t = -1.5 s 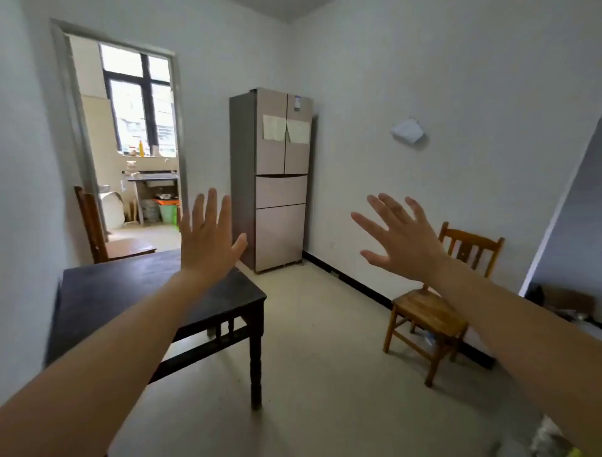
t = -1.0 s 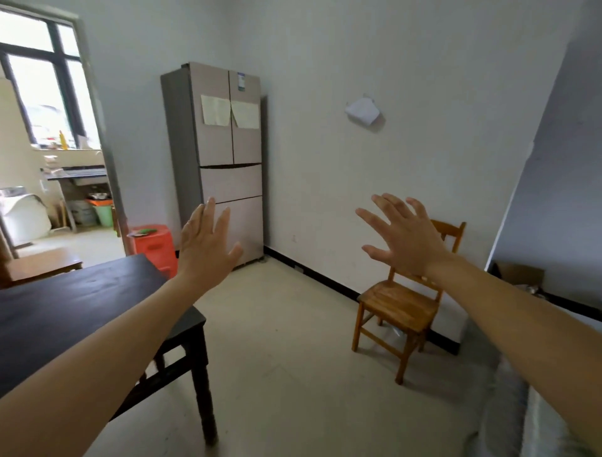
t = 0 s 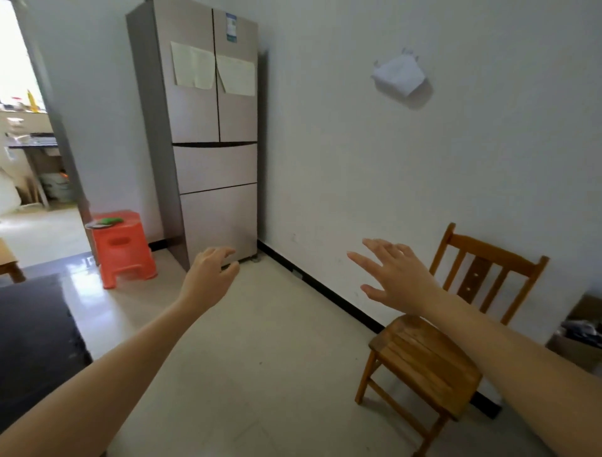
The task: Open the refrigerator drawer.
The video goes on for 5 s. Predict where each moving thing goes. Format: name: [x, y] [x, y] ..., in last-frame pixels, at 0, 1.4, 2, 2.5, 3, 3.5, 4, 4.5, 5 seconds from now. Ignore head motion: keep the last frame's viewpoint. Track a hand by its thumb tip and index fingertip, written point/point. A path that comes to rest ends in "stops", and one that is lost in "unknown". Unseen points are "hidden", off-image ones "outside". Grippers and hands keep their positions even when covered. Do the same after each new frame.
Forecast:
left hand: [234, 264]/[232, 252] [208, 179]/[191, 177] [211, 156]/[191, 145] [175, 158]/[157, 153] [175, 169]/[165, 166] [181, 158]/[170, 155] [182, 155]/[174, 154] [190, 159]/[184, 157] [215, 164]/[208, 164]
right hand: [364, 291]/[353, 251] [269, 187]/[258, 171] [237, 156]/[230, 143] [214, 154]/[210, 145] [206, 162]/[206, 155] [195, 154]/[194, 147] [195, 159]/[194, 151] [201, 168]/[202, 157] [221, 165]/[220, 154]

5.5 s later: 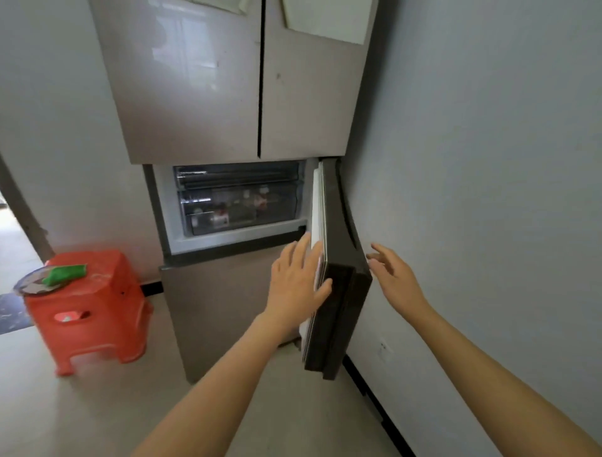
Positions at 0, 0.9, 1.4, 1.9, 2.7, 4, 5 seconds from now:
refrigerator compartment door: [334, 259] [370, 261] [360, 253] [374, 253] [367, 234] stops
left hand: [331, 277]/[321, 240] [423, 236]/[442, 217] [435, 240]/[452, 213] [374, 264]/[368, 232] [160, 303]/[133, 293] [206, 197]/[211, 196] [210, 192]/[212, 189]
right hand: [369, 259]/[370, 241] [487, 250]/[484, 254] [502, 247]/[496, 251] [447, 255]/[448, 230] [283, 257]/[277, 246] [282, 188]/[278, 193] [290, 183]/[286, 185]

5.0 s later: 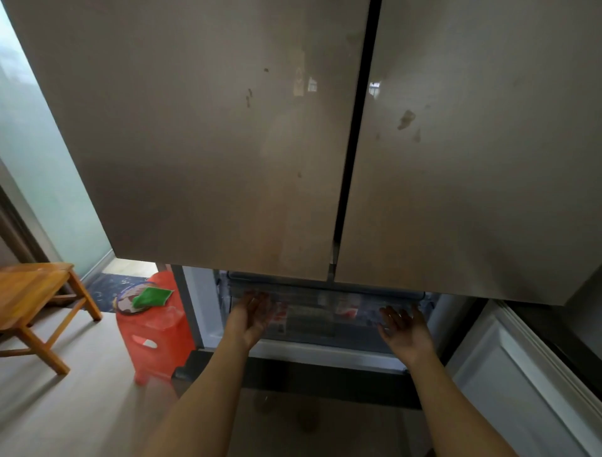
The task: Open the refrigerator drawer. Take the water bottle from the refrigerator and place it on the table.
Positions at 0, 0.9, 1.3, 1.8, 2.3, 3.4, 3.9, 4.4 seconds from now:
clear plastic refrigerator drawer: [322, 316] [322, 332] [319, 357] [312, 413] [312, 429] [303, 444] [312, 428] [312, 428]
left hand: [257, 293]/[260, 289] [251, 312]/[256, 313] [238, 353]/[242, 355] [207, 424]/[221, 413] [198, 451]/[207, 456] outside outside/[257, 430] [303, 411]/[318, 400]
right hand: [405, 303]/[396, 304] [407, 322]/[401, 325] [418, 373]/[413, 382] outside outside outside outside/[399, 436] [397, 425]/[353, 401]

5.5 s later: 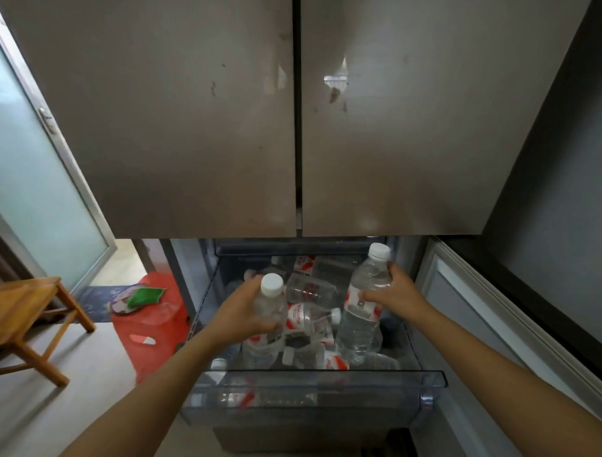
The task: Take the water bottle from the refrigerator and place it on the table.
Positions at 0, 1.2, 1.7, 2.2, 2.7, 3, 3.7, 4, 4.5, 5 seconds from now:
water bottle with red and white label: [265, 322] outside hidden hidden hidden hidden hidden hidden hidden hidden
water bottle with red and white label: [363, 304] outside hidden hidden hidden hidden hidden hidden hidden hidden
left hand: [289, 324]/[284, 285] outside unknown
right hand: [357, 295]/[369, 266] outside/[206, 423] unknown

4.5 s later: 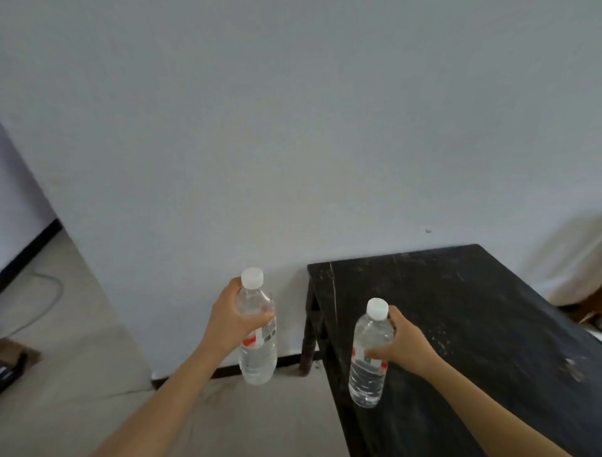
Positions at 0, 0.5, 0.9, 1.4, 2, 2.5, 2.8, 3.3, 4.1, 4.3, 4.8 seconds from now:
water bottle with red and white label: [256, 328] [326, 250] [362, 243] [367, 238] [365, 243] [365, 245] [364, 241] [364, 241] [364, 241] hidden hidden
water bottle with red and white label: [371, 354] [402, 288] [420, 267] [400, 236] [394, 242] [394, 239] [393, 240] [393, 240] [393, 240] hidden hidden
left hand: [275, 311]/[256, 284] [340, 240]/[334, 227] [376, 230]/[367, 228] [379, 233]/[373, 220] [378, 237]/[372, 231] [378, 240]/[370, 228] [372, 248]/[356, 223] [351, 253]/[343, 238] [334, 345]/[361, 332] [299, 415]/[337, 404] outside
right hand: [363, 352]/[373, 312] [396, 281]/[413, 263] [412, 257]/[436, 246] [395, 229]/[409, 217] [397, 241]/[398, 226] [397, 239]/[403, 221] [405, 263]/[424, 247] [414, 289]/[433, 276] outside outside unknown

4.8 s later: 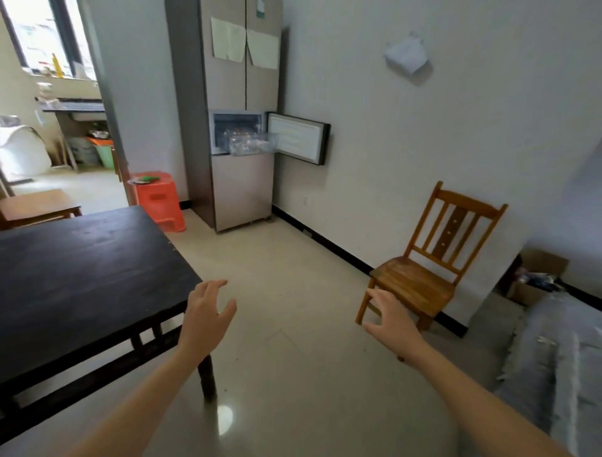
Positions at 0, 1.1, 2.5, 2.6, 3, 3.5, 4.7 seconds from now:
left hand: [233, 299]/[226, 281] [350, 216]/[344, 208] [315, 160]/[310, 156] [313, 153]/[309, 150] [296, 145]/[292, 141] [270, 133]/[267, 131] [241, 124]/[238, 123]
right hand: [361, 321]/[364, 288] [424, 233]/[424, 221] [360, 161]/[357, 155] [355, 155]/[352, 149] [328, 148]/[324, 142] [303, 137]/[299, 132] [259, 126]/[257, 124]

